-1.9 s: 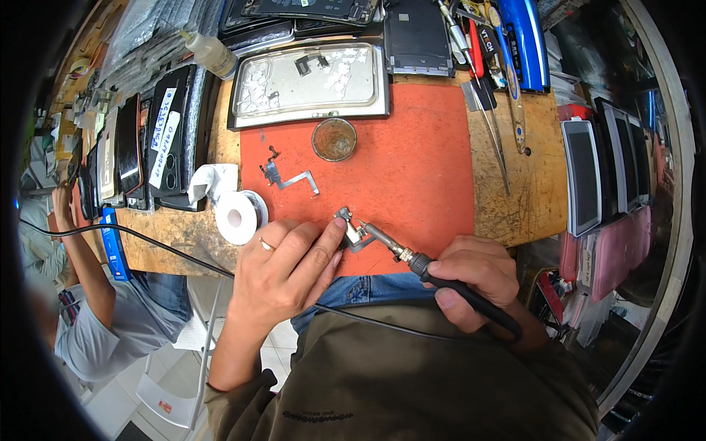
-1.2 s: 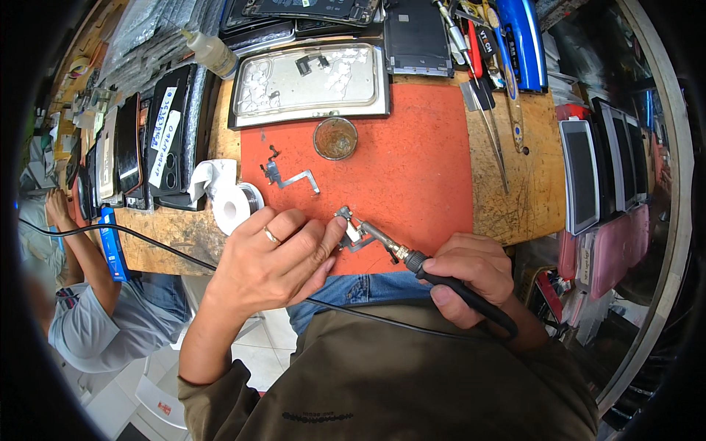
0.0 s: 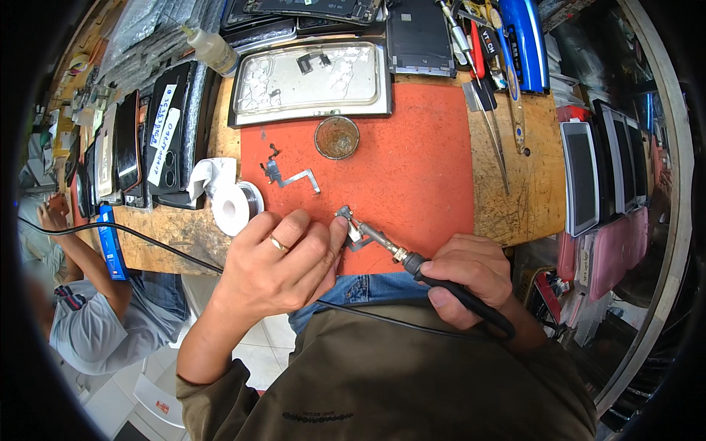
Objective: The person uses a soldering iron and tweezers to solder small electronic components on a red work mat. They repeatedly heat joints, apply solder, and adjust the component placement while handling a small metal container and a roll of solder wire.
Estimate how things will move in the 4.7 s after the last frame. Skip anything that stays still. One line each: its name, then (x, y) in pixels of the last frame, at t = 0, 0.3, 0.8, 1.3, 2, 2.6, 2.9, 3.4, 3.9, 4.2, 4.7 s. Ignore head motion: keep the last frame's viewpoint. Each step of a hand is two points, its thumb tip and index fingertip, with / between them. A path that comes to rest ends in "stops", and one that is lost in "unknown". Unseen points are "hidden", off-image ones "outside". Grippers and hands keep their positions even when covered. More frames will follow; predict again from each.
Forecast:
black-handled soldering iron: (414, 263) (413, 264) (412, 263) (413, 263) (412, 263) (413, 263) (421, 262) (493, 224) (533, 205) (536, 199) (563, 196)
long metal tweezers: (491, 135) (491, 135) (491, 135) (491, 135) (491, 135) (491, 135) (491, 135) (491, 135) (491, 135) (491, 135) (489, 112)
left hand: (325, 250)/(341, 218) (324, 251)/(342, 217) (323, 251)/(342, 218) (322, 250)/(341, 220) (319, 252)/(341, 219) (321, 252)/(340, 220) (320, 251)/(341, 219) (316, 242)/(325, 213) (315, 246)/(332, 208) (302, 232)/(315, 199) (487, 163)/(498, 151)
right hand: (428, 290)/(423, 265) (427, 288)/(422, 266) (426, 289)/(423, 266) (427, 288)/(422, 267) (427, 288)/(423, 266) (428, 290)/(422, 266) (433, 288)/(431, 264) (499, 258)/(508, 224) (538, 236)/(542, 204) (542, 227)/(547, 197) (553, 221)/(568, 199)

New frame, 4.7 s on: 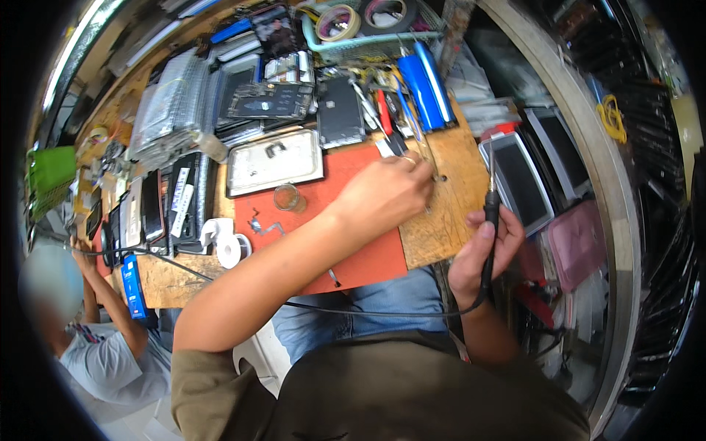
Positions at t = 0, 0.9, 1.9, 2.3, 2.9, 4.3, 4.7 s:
black-handled soldering iron: (492, 204) (362, 283) (355, 282) stops
long metal tweezers: (405, 157) (247, 242) stops
left hand: (416, 197)/(423, 186) (267, 247)/(256, 234) (278, 251)/(267, 238) stops
right hand: (486, 227)/(500, 205) (379, 301)/(366, 285) (371, 299)/(359, 283) stops

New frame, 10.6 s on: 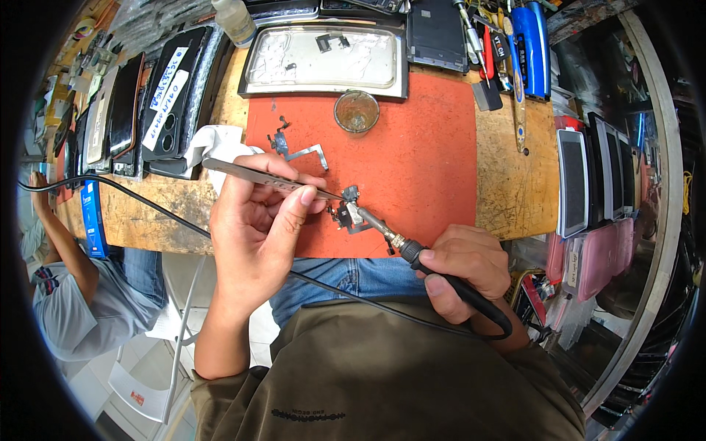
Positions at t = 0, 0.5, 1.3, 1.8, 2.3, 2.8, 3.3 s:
black-handled soldering iron: (411, 251) (412, 253) (412, 251) (422, 249) (438, 241) (569, 241) (685, 168)
long metal tweezers: (274, 181) (274, 181) (275, 180) (275, 180) (240, 203) (506, 173) (503, 189)
left hand: (306, 192)/(288, 169) (306, 194)/(288, 171) (304, 192)/(287, 169) (305, 191)/(288, 168) (275, 193)/(249, 171) (482, 200)/(489, 185) (336, 351)/(331, 344)
right hand: (425, 277)/(424, 257) (424, 277)/(423, 258) (425, 276)/(425, 258) (436, 272)/(433, 254) (444, 263)/(448, 246) (561, 261)/(573, 249) (675, 213)/(683, 180)

